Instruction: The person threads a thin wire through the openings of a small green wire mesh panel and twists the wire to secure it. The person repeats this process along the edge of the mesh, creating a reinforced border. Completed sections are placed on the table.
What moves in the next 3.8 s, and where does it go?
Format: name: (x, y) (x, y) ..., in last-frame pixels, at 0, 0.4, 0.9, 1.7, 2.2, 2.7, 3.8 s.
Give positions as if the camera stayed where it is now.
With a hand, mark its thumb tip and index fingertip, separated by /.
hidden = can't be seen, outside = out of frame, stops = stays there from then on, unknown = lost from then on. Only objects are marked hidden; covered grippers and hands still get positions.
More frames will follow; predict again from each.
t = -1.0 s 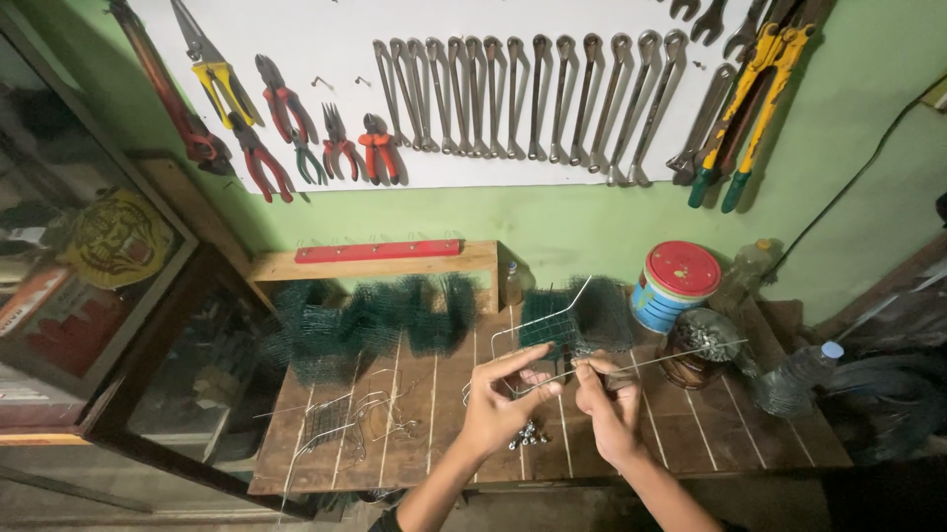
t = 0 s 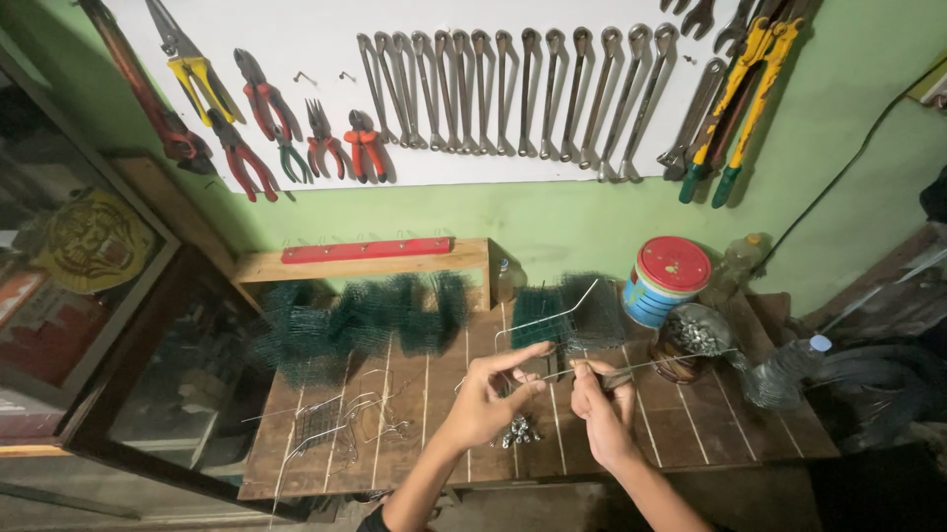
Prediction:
bent thin metal wire: (556, 375) (551, 378) (549, 375) (545, 380) (546, 363) (538, 365) (537, 370)
small red-handled pliers: (613, 380) (606, 382) (603, 380) (595, 390) (605, 379) (596, 381) (592, 389)
left hand: (542, 391)/(551, 344) (535, 388)/(541, 352) (536, 390)/(539, 342) (531, 383)/(534, 351) (533, 383)/(531, 344) (530, 378)/(523, 342) (521, 379)/(524, 354)
right hand: (583, 371)/(571, 365) (577, 373)/(564, 372) (575, 370)/(564, 369) (567, 378)/(557, 391) (582, 365)/(571, 381) (570, 370)/(551, 374) (566, 376)/(548, 381)

